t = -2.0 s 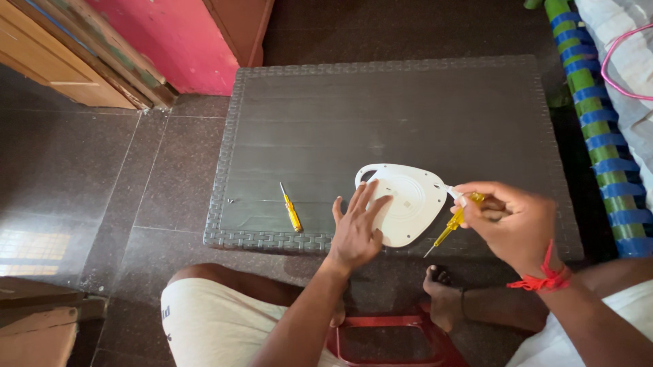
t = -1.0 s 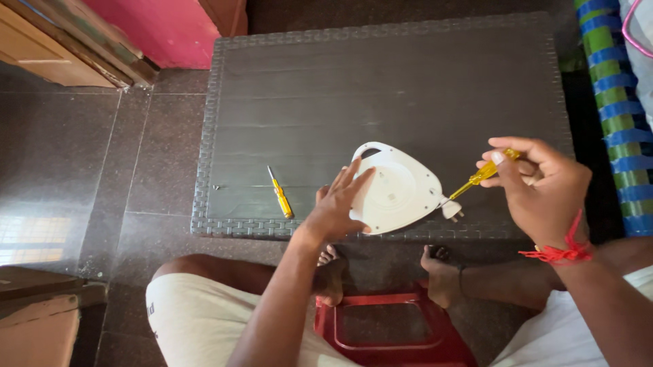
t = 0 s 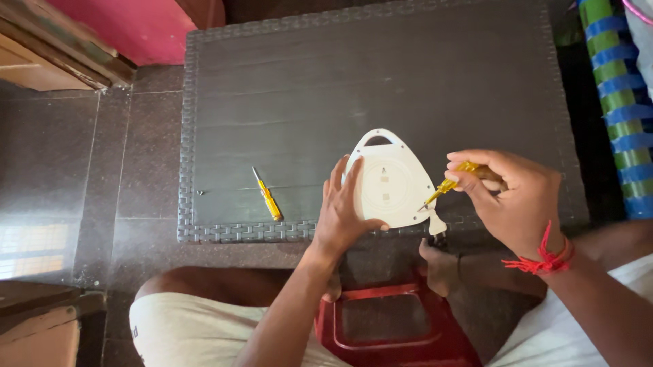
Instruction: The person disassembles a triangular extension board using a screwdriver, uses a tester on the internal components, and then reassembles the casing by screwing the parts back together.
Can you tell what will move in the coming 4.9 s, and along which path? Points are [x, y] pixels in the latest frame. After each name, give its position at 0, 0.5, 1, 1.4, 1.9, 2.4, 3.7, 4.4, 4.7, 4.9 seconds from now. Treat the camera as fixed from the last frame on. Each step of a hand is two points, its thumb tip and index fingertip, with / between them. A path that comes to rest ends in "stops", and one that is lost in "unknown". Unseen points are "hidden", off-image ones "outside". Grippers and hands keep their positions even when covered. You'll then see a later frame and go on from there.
yellow tester screwdriver: [447, 186] [438, 192] [432, 212] [441, 208] [437, 214] [434, 216] [429, 212] [436, 214] stops
left hand: [386, 231]/[358, 157] [385, 228]/[357, 155] [385, 221]/[357, 155] [386, 219]/[358, 155] [388, 219]/[358, 155] [388, 219]/[358, 154] [386, 219]/[356, 154] stops
right hand: [457, 168]/[455, 154] [436, 183]/[438, 166] [427, 215]/[428, 197] [438, 205]/[441, 182] [450, 211]/[434, 197] [442, 214]/[441, 190] [439, 207]/[424, 194] [438, 209]/[444, 192] [451, 209]/[447, 188] [457, 215]/[444, 201]

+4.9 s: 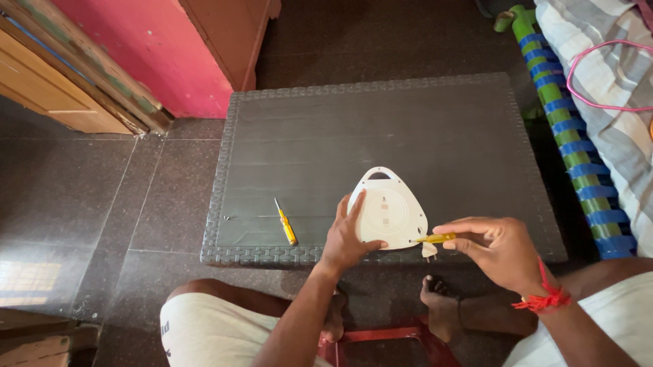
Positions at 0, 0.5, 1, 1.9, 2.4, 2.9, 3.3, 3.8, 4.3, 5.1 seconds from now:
yellow tester screwdriver: [434, 239] [430, 234] [432, 232] [429, 229] [426, 231] [428, 227] [430, 229] [427, 231] [427, 230] [429, 223]
right hand: [450, 241]/[439, 229] [436, 231]/[432, 217] [448, 229]/[434, 218] [440, 226]/[429, 214] [435, 224]/[428, 210] [442, 226]/[426, 204] [438, 221]/[432, 203] [435, 221]/[428, 206] [436, 221]/[427, 209] [446, 221]/[433, 204]

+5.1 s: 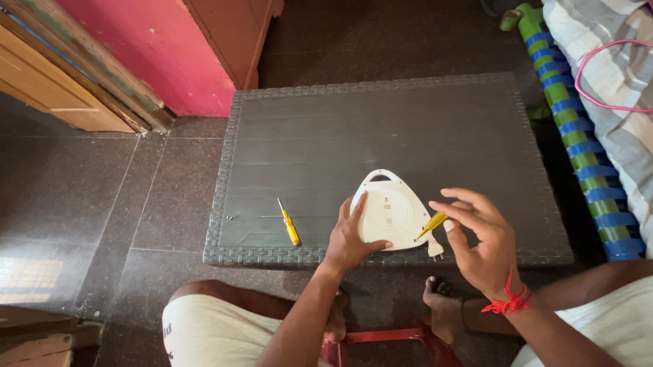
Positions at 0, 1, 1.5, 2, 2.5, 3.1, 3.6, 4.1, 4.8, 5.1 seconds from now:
yellow tester screwdriver: [433, 223] [431, 231] [427, 232] [436, 233] [433, 235] [436, 236] [427, 238] [428, 236] [411, 235] [404, 237]
left hand: [390, 247]/[362, 190] [389, 251]/[364, 192] [387, 255]/[368, 192] [387, 254]/[368, 191] [387, 255]/[368, 192] [387, 254]/[366, 193] [387, 255]/[367, 192] [389, 252]/[361, 190] [369, 224]/[351, 213] [368, 225]/[351, 210]
right hand: [449, 222]/[436, 204] [438, 224]/[429, 210] [435, 228]/[423, 215] [425, 238]/[429, 219] [428, 235]/[437, 224] [443, 239]/[442, 226] [436, 237]/[432, 222] [437, 231]/[433, 217] [417, 241]/[414, 222] [418, 235]/[403, 226]

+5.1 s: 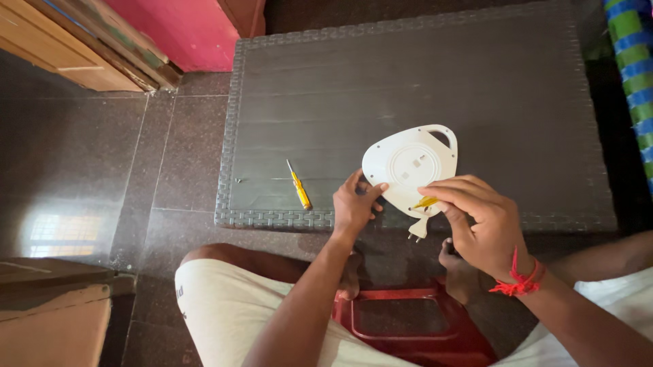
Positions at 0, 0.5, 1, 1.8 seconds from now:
white triangular extension board: [411, 168] [410, 171] [415, 170] [425, 172]
yellow tester screwdriver: [425, 202] [484, 178] [473, 179] [497, 171]
left hand: [386, 185]/[368, 169] [373, 175]/[343, 159] [402, 202]/[361, 147] [401, 209]/[407, 176]
right hand: [442, 200]/[425, 190] [507, 149]/[507, 136] [491, 154]/[491, 140] [516, 148]/[517, 135]

